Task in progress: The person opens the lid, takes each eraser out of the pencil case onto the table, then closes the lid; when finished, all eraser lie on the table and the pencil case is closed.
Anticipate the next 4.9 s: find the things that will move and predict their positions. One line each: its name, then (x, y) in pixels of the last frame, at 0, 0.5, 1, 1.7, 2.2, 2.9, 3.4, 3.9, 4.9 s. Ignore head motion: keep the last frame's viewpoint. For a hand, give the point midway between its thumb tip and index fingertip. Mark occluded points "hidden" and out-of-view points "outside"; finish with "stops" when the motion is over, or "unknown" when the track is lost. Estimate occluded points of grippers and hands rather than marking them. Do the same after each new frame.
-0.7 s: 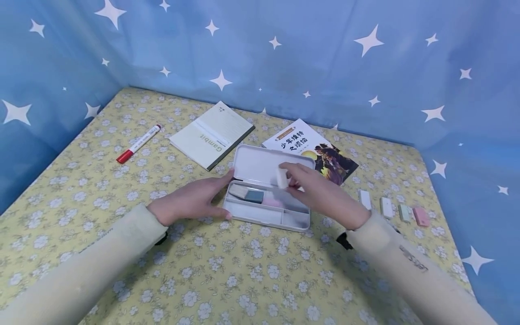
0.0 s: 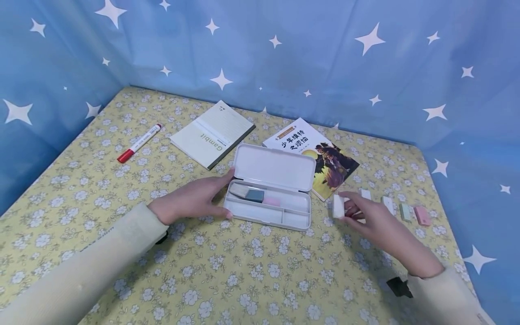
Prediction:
white eraser: (338, 207) (346, 227) stops
right hand: (345, 206) (353, 227) (352, 230) (346, 211) (294, 195) (250, 192) stops

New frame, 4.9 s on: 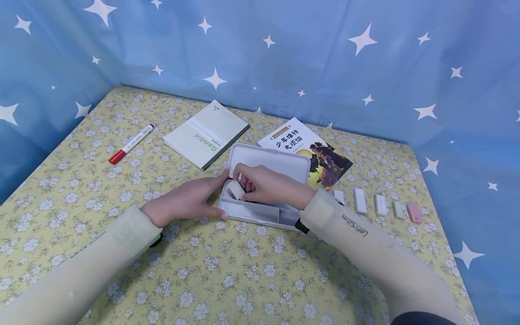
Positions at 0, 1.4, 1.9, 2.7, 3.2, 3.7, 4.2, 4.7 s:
off-white eraser: (236, 190) (346, 212) (363, 229) stops
right hand: (243, 190) (353, 216) (371, 233) (372, 236) (373, 221) (323, 194) (276, 190) (255, 192)

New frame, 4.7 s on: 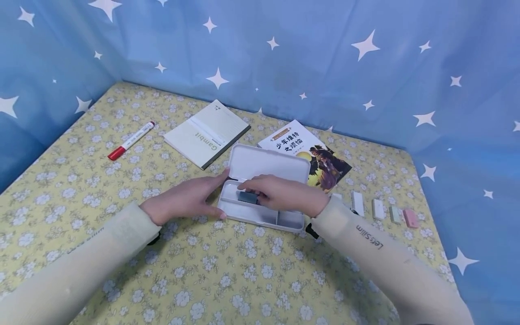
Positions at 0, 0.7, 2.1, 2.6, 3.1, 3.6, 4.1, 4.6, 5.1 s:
dark teal eraser: (248, 197) (247, 196) (340, 203) (375, 223) (381, 238) stops
right hand: (254, 193) (253, 196) (349, 203) (385, 224) (391, 241) (391, 240) (370, 205) (297, 195) (270, 202)

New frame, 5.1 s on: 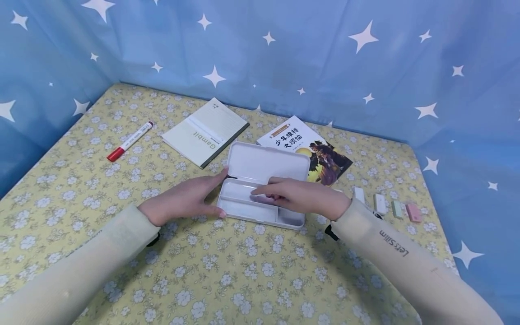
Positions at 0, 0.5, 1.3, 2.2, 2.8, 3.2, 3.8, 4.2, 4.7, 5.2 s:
light pink eraser: (264, 200) (265, 198) (278, 192) (379, 215) (402, 235) stops
right hand: (269, 200) (270, 200) (284, 193) (384, 215) (409, 237) (409, 239) (378, 190) (323, 156) (309, 155) (309, 156)

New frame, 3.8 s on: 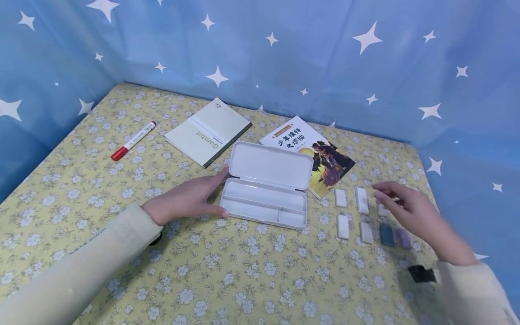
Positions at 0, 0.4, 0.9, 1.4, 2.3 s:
right hand: (381, 191) (326, 157) (312, 155) (312, 156) unknown

